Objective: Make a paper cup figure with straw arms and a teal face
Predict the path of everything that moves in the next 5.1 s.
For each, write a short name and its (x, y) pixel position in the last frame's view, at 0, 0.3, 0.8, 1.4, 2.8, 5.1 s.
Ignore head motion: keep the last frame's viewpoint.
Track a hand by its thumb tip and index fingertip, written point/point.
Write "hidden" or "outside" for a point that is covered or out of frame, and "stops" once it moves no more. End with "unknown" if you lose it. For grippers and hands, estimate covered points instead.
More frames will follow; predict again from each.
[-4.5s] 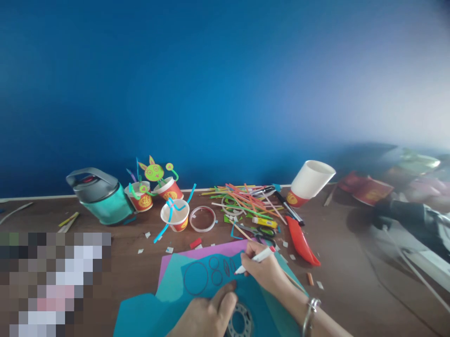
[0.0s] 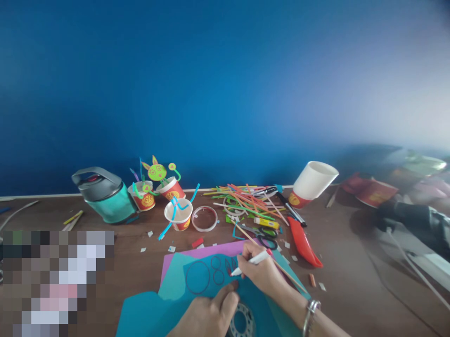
white marker with red tip: (250, 263) (250, 263) (252, 252) (247, 252) (237, 257) (238, 256)
left hand: (226, 318)/(234, 303) (225, 318)/(234, 303) outside/(237, 293) outside/(236, 299) (225, 317)/(234, 299) (226, 305)/(233, 298)
right hand: (238, 257)/(246, 264) (238, 256)/(247, 265) (237, 241)/(247, 255) (230, 241)/(236, 251) (225, 251)/(232, 258) (225, 250)/(232, 258)

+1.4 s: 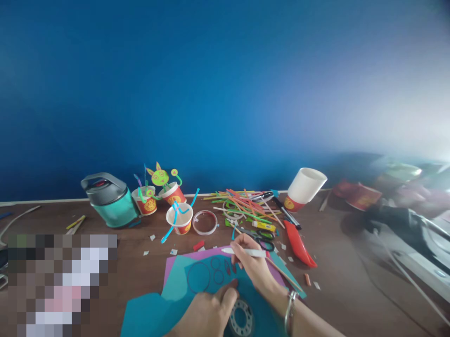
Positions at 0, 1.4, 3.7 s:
white marker with red tip: (246, 253) (237, 258) (237, 258)
left hand: outside/(236, 300) (226, 318)/(234, 300) (226, 307)/(233, 300)
right hand: (230, 243)/(235, 252) (225, 253)/(232, 260) (225, 252)/(232, 260)

